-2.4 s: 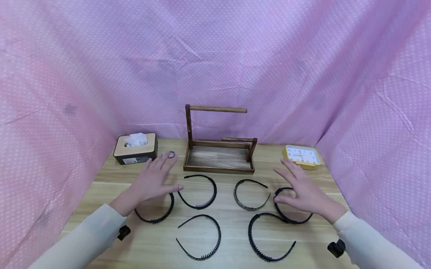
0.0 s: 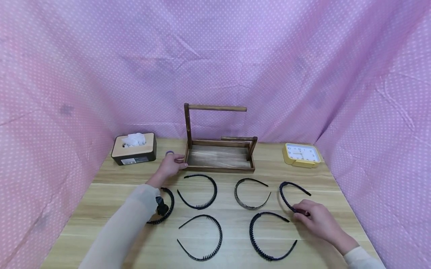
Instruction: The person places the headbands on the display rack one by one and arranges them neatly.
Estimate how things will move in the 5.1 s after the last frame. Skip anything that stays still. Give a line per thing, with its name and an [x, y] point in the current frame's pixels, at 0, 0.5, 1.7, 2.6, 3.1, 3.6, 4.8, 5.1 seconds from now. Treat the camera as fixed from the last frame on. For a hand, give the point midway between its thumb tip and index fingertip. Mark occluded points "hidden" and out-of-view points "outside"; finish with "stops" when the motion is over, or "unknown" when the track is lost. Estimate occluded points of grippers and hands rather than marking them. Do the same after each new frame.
black toothed headband: [294, 199] [296, 178] [252, 115] [206, 115] [196, 116] stops
right hand: [294, 214] [303, 188] [254, 121] [204, 121] [192, 122] [191, 124] [227, 142] [244, 170]

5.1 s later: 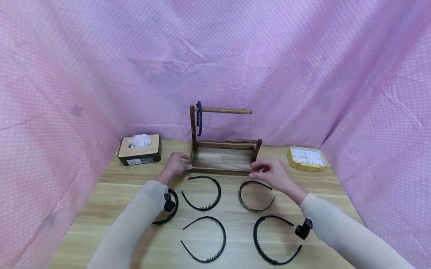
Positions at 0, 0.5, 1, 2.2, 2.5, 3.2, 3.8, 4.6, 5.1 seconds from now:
thin brownish toothed headband: [256, 197] [256, 197] [255, 197] [256, 193] [256, 185] [268, 153] [260, 120] [229, 115] [209, 116]
right hand: [248, 172] [253, 203] [250, 212] [250, 206] [257, 195] [276, 157] [263, 123] [229, 117] [210, 119]

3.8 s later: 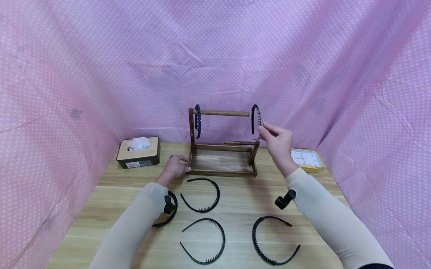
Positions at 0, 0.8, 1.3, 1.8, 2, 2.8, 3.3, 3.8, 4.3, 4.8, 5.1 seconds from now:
thin brownish toothed headband: [257, 122] [227, 117] [208, 119] [205, 120] stops
right hand: [260, 125] [227, 119] [208, 121] [204, 123] [203, 123] [216, 137] [259, 186] [272, 229] [268, 253] [264, 260] [263, 260]

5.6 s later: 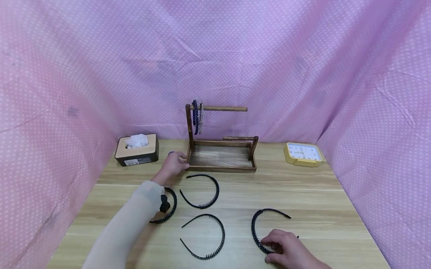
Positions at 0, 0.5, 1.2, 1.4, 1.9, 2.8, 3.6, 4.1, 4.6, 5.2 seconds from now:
large black toothed headband: [273, 232] [271, 229] [269, 208] [268, 201] [265, 185] [263, 124] [244, 114] [223, 116] [212, 117] [210, 117]
right hand: [262, 255] [261, 253] [266, 219] [271, 209] [277, 179] [272, 126] [247, 112] [223, 113] [210, 115] [208, 116]

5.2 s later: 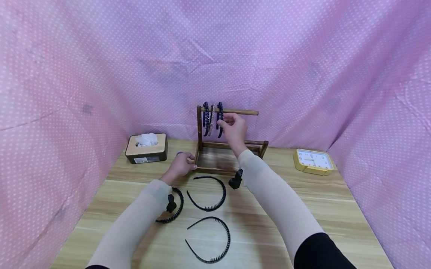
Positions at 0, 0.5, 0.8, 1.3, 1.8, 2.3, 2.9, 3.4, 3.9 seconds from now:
left hand: [193, 164] [193, 164] [193, 164] [193, 164] [193, 164] [193, 164] [193, 164] [187, 163] [169, 196]
right hand: [219, 118] [219, 118] [224, 119] [261, 133] [271, 157] [263, 168] stops

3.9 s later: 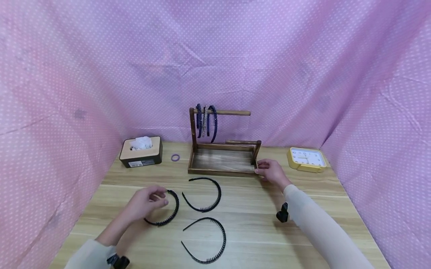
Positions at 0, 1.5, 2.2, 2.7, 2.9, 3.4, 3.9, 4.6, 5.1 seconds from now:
thick black toothed headband: [161, 208] [160, 207] [163, 198] [178, 183] [188, 179] [215, 161] [225, 151] [244, 149] [252, 150]
left hand: [164, 198] [167, 224] [161, 209] [170, 195] [182, 188] [212, 168] [224, 155] [245, 150] [253, 151]

